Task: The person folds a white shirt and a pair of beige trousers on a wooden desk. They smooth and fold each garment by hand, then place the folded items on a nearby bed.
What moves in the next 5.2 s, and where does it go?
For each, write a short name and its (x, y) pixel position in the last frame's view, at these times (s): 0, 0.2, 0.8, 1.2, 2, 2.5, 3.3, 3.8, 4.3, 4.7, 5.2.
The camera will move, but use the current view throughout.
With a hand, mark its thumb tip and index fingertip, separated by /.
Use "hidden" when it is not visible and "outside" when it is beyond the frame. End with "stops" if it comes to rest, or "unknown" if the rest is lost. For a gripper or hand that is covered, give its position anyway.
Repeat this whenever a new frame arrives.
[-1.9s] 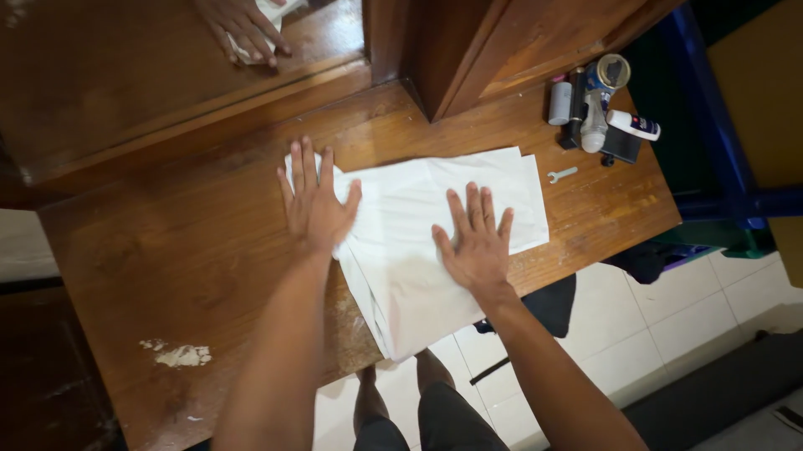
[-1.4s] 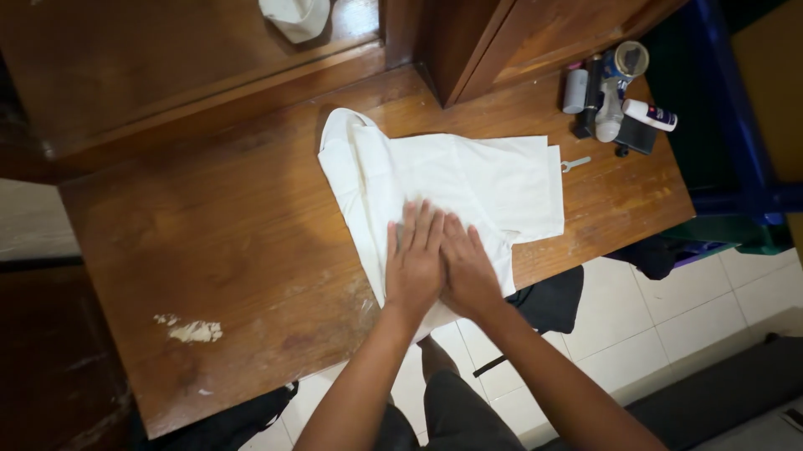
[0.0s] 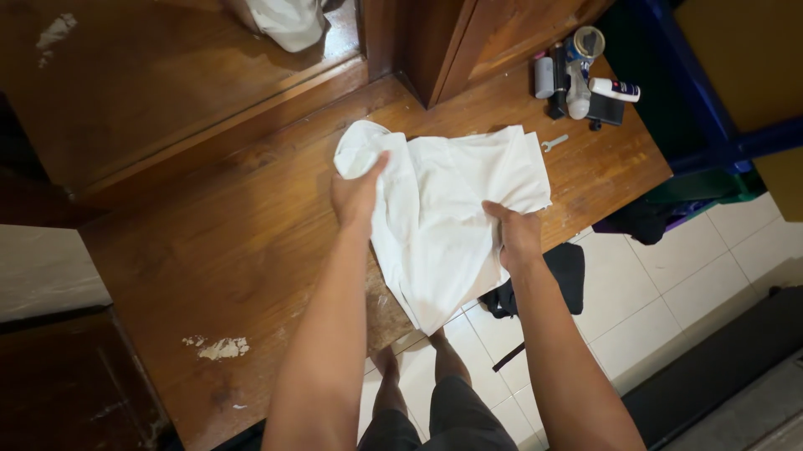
white shirt: (439, 213) (456, 208) (320, 245) (228, 294) (314, 292) (330, 268) (325, 237) stops
left hand: (387, 158)/(356, 164) (426, 184)/(372, 164) (288, 281)/(279, 272) (292, 331)/(293, 360) (260, 308)/(194, 294) (254, 310)/(188, 298) (318, 277)/(275, 252) (315, 275)/(270, 248) (313, 274)/(266, 249) (310, 269)/(265, 243) (231, 330)/(189, 315)
right hand: (485, 205)/(493, 197) (487, 209)/(497, 197) (357, 178)/(356, 157) (274, 215)/(278, 170) (489, 298)/(498, 287) (483, 184)/(508, 132) (330, 219)/(323, 177) (452, 131)/(471, 88) (456, 201)/(463, 160) (492, 173)/(531, 145) (296, 288)/(276, 251)

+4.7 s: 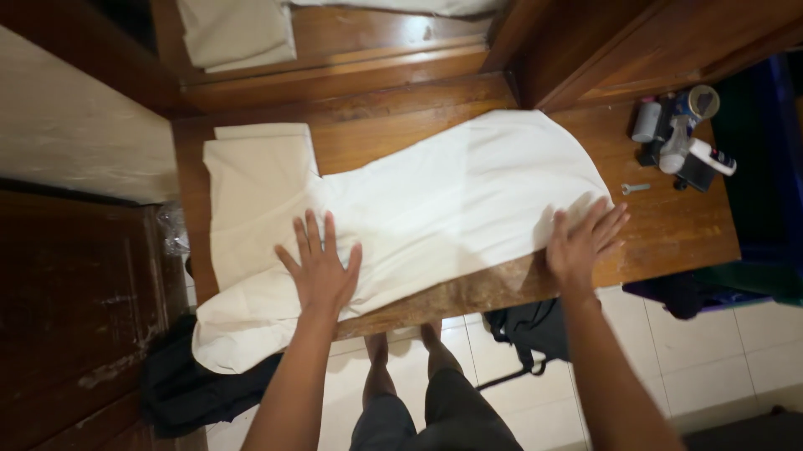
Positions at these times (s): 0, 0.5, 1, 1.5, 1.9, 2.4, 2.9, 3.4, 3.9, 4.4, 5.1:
white shirt: (389, 225) (389, 225) (372, 232) (372, 238) (386, 218) (389, 220) (389, 220) (396, 209) (401, 205) (434, 204) (461, 194)
left hand: (358, 247)/(326, 210) (270, 281)/(239, 255) (262, 186)/(222, 167) (262, 184)/(263, 177) (243, 222)/(258, 212) (308, 216)/(298, 179) (285, 228)/(242, 207) (278, 226)/(254, 228) (284, 219)/(293, 214) (366, 178)/(384, 186) (396, 222)/(375, 190)
right hand: (557, 209)/(604, 193) (341, 260)/(335, 220) (314, 169)/(337, 146) (300, 175)/(315, 153) (362, 223)/(325, 227) (297, 221)/(299, 188) (305, 221)/(304, 182) (296, 223)/(308, 184) (299, 207)/(305, 180) (392, 166)/(353, 171) (502, 191)/(492, 188)

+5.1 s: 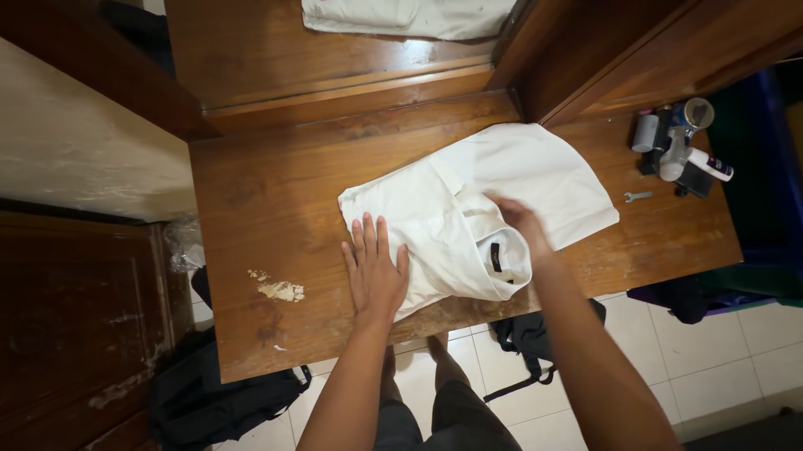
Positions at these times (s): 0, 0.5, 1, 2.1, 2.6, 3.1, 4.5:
white shirt: (470, 213) (477, 204) (477, 204) (477, 204) (459, 203) (441, 240) (463, 242)
left hand: (404, 247)/(379, 216) (421, 250)/(406, 211) (415, 246)/(378, 215) (401, 246)/(364, 221) (374, 248)/(356, 249) (355, 232)/(352, 223) (467, 274)/(450, 236)
right hand: (506, 201)/(495, 198) (395, 270)/(389, 233) (431, 263)/(432, 223) (415, 216)/(422, 176) (408, 253)/(420, 208) (394, 239)/(388, 223) (468, 257)/(471, 220)

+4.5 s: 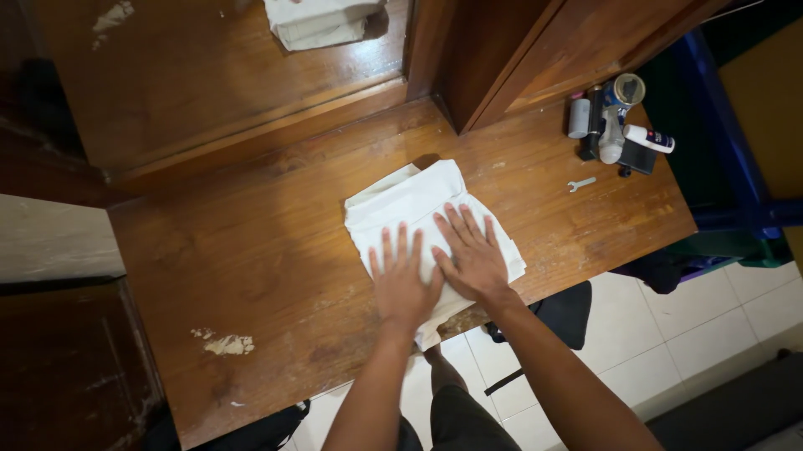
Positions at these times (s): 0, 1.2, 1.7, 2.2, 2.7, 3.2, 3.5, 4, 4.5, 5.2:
white shirt: (429, 238) (420, 250) (425, 247) (417, 237) (423, 295) (421, 302) (418, 276) (424, 260) (424, 252) (424, 252)
left hand: (434, 271)/(416, 233) (406, 298)/(366, 278) (408, 250)/(396, 242) (398, 249)/(388, 231) (396, 325)/(388, 315) (400, 346)/(397, 323) (378, 318)/(375, 308) (376, 251)/(366, 260) (423, 292)/(411, 249) (401, 293)/(410, 242)
right hand: (434, 253)/(438, 215) (482, 261)/(487, 232) (447, 223)/(453, 199) (449, 231)/(445, 206) (462, 317)/(446, 300) (462, 312)/(449, 276) (456, 303)/(451, 284) (463, 270)/(466, 250) (412, 294)/(410, 255) (418, 269)/(456, 228)

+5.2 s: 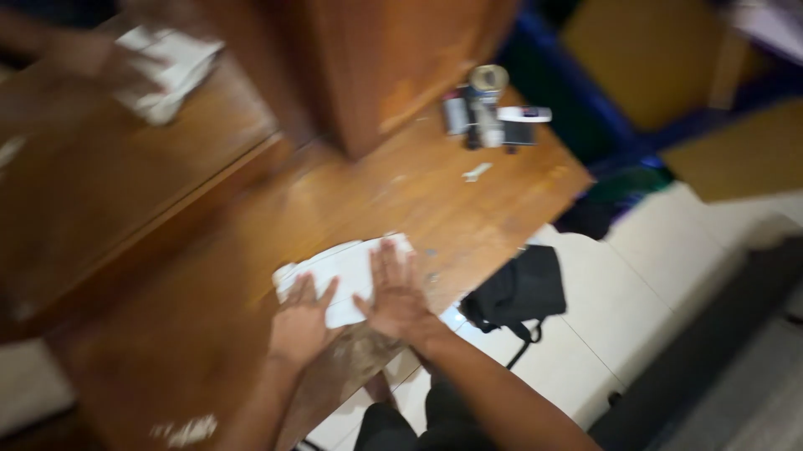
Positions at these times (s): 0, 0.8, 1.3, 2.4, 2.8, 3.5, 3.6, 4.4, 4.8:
white shirt: (348, 278) (506, 418) outside outside outside outside outside outside outside
left hand: (347, 327)/(338, 274) (476, 395)/(493, 377) outside outside outside outside outside outside outside
right hand: (354, 298)/(375, 245) (504, 431)/(504, 399) outside outside outside outside outside outside outside

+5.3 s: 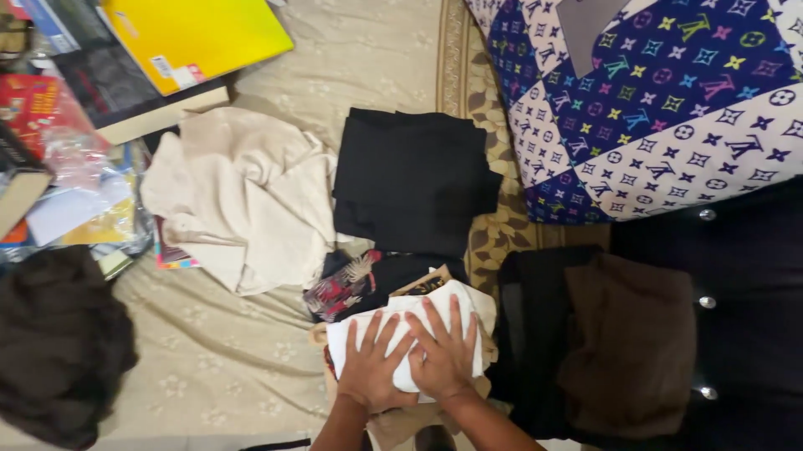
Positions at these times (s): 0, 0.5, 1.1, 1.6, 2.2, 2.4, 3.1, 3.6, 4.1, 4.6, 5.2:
beige trousers: (245, 197) (245, 197) (249, 219) (268, 425) outside outside outside hidden hidden hidden outside
left hand: (415, 398)/(413, 331) (395, 377)/(388, 335) (255, 255)/(237, 249) outside outside outside unknown
right hand: (423, 345)/(410, 316) (422, 351)/(413, 324) (387, 426)/(381, 403) outside outside outside outside outside outside outside outside

